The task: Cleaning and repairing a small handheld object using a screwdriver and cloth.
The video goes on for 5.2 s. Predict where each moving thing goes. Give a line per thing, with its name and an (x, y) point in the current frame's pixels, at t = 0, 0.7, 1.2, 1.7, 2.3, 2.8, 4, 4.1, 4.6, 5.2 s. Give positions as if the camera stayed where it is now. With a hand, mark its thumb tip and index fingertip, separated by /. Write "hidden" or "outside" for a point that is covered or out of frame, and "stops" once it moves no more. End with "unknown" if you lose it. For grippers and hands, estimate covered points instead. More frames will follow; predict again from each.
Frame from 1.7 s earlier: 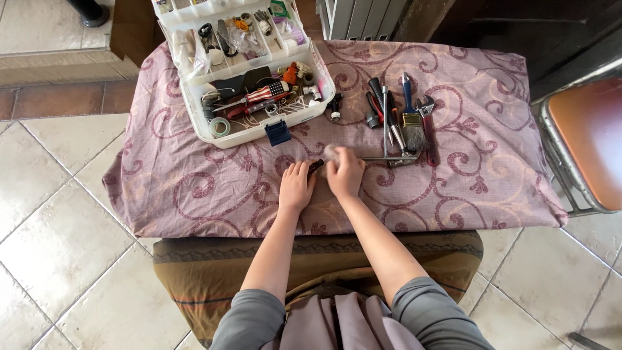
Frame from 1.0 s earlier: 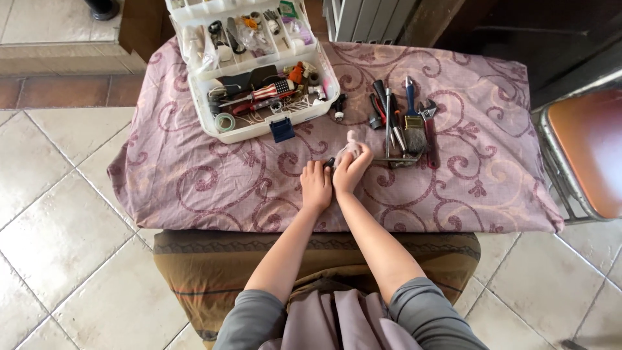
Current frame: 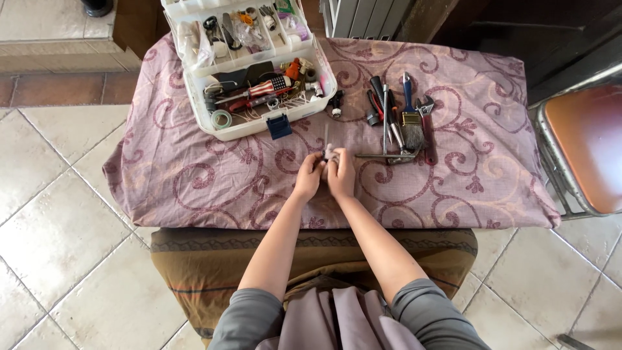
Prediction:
black-handled screwdriver: (325, 154) (312, 145) (320, 147) (325, 153) (320, 148) (324, 152) (321, 150) stops
left hand: (323, 161)/(323, 153) (313, 157)/(311, 146) (318, 160)/(316, 148) (321, 163)/(321, 154) (318, 161)/(317, 150) (322, 164)/(321, 155) (318, 162)/(321, 155) (315, 158)/(316, 151) stops
right hand: (332, 159)/(335, 150) (324, 164)/(326, 157) (328, 160)/(330, 152) (330, 157)/(332, 147) (326, 160)/(329, 151) (331, 155)/(334, 148) (328, 158)/(331, 152) (323, 164)/(325, 160) (326, 159)/(329, 154) (323, 167)/(325, 162)

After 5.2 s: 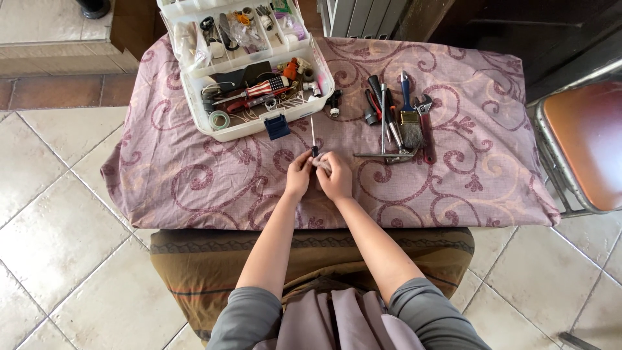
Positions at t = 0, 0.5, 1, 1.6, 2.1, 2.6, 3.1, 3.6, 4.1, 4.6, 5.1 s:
small pale cloth: (321, 163) (320, 165) (321, 162) (324, 158) (332, 157) (325, 158) (325, 159) (323, 158) (333, 155) (324, 158) (323, 157)
left hand: (312, 157)/(314, 149) (312, 158)/(314, 150) (310, 156)/(315, 151) (315, 157)/(320, 156) (310, 164)/(310, 157) (303, 169)/(307, 153) (303, 168)/(309, 154) (304, 161)/(301, 155) (302, 162)/(301, 151) stops
right hand: (320, 166)/(322, 161) (321, 166)/(321, 163) (321, 165)/(322, 159) (324, 159)/(325, 151) (330, 157)/(333, 148) (326, 158)/(325, 151) (323, 161)/(323, 152) (326, 160)/(322, 151) (336, 153)/(335, 145) (328, 159)/(325, 148) (329, 156)/(326, 148)

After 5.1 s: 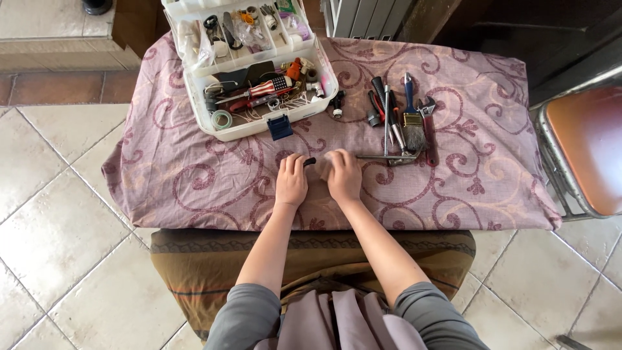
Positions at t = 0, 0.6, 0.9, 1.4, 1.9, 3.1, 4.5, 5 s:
black-handled screwdriver: (313, 160) (314, 162) (314, 161) (311, 162) (321, 150) (328, 156) (325, 153) (331, 160)
left hand: (302, 171)/(304, 155) (308, 166)/(307, 157) (303, 172)/(308, 154) (305, 169)/(306, 159) (321, 155)/(324, 150) (323, 165)/(325, 157) (320, 163)/(323, 156) (325, 168)/(329, 161)
right hand: (332, 161)/(329, 153) (326, 166)/(320, 157) (331, 162)/(327, 154) (341, 153)/(341, 143) (330, 162)/(334, 158) (331, 163)/(337, 157) (331, 164)/(331, 161) (339, 162)/(343, 155)

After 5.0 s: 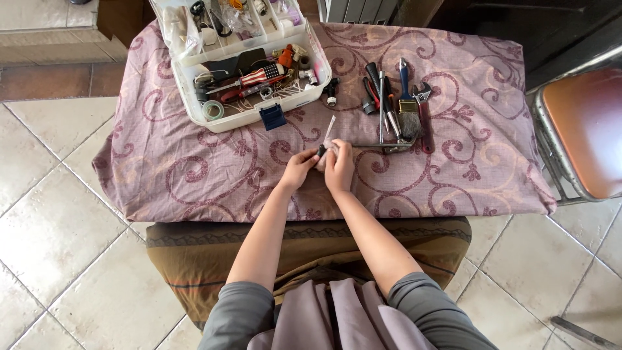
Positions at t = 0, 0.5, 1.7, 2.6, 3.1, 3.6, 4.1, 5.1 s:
black-handled screwdriver: (323, 147) (318, 145) (321, 146) (307, 140) (306, 141) (313, 146) (312, 145) (308, 141)
small pale cloth: (328, 152) (323, 152) (327, 149) (309, 156) (311, 158) (318, 153) stops
left hand: (317, 156)/(321, 149) (317, 155)/(318, 148) (316, 156)/(317, 148) (300, 147)/(306, 142) (301, 150)/(304, 143) (308, 153)/(309, 148) (310, 154)/(311, 146) (306, 150)/(305, 143)
right hand: (331, 149)/(334, 141) (325, 151)/(327, 146) (326, 150)/(331, 142) (309, 161)/(309, 150) (310, 163)/(311, 153) (317, 154)/(321, 147) stops

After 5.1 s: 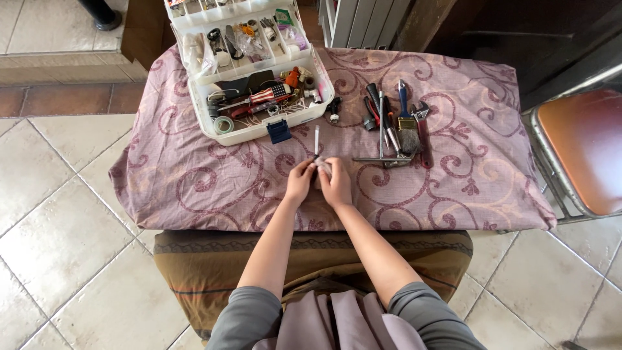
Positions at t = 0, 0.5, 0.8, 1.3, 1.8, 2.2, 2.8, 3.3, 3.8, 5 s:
right hand: (321, 167)/(326, 161) (333, 161)/(338, 153) (315, 174)/(317, 164) (320, 172)/(325, 163) (320, 169)/(321, 160) (329, 163)/(333, 157) (324, 166)/(329, 159) (318, 172)/(321, 165) (317, 175)/(319, 170) (323, 168)/(325, 159)

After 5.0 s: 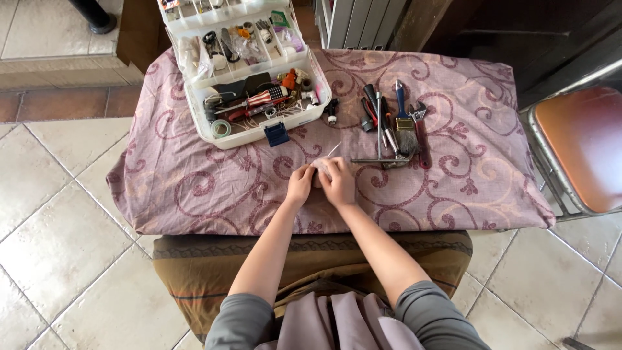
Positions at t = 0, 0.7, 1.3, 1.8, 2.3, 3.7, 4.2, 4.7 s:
black-handled screwdriver: (322, 160) (319, 130) (300, 128) (312, 141) (318, 144) (294, 143) (277, 134) (295, 148)
small pale cloth: (320, 166) (328, 127) (315, 150) (315, 141) (324, 142) (304, 147) (289, 135) (298, 155)
left hand: (312, 165)/(316, 164) (313, 139)/(316, 122) (298, 135)/(303, 128) (307, 145)/(317, 138) (312, 151)/(319, 155) (294, 150)/(282, 136) (277, 144)/(263, 119) (291, 158)/(292, 148)
right hand: (321, 169)/(323, 161) (325, 127)/(327, 119) (310, 150)/(310, 141) (313, 142)/(317, 135) (325, 142)/(325, 133) (304, 149)/(306, 136) (289, 137)/(290, 122) (300, 160)/(302, 146)

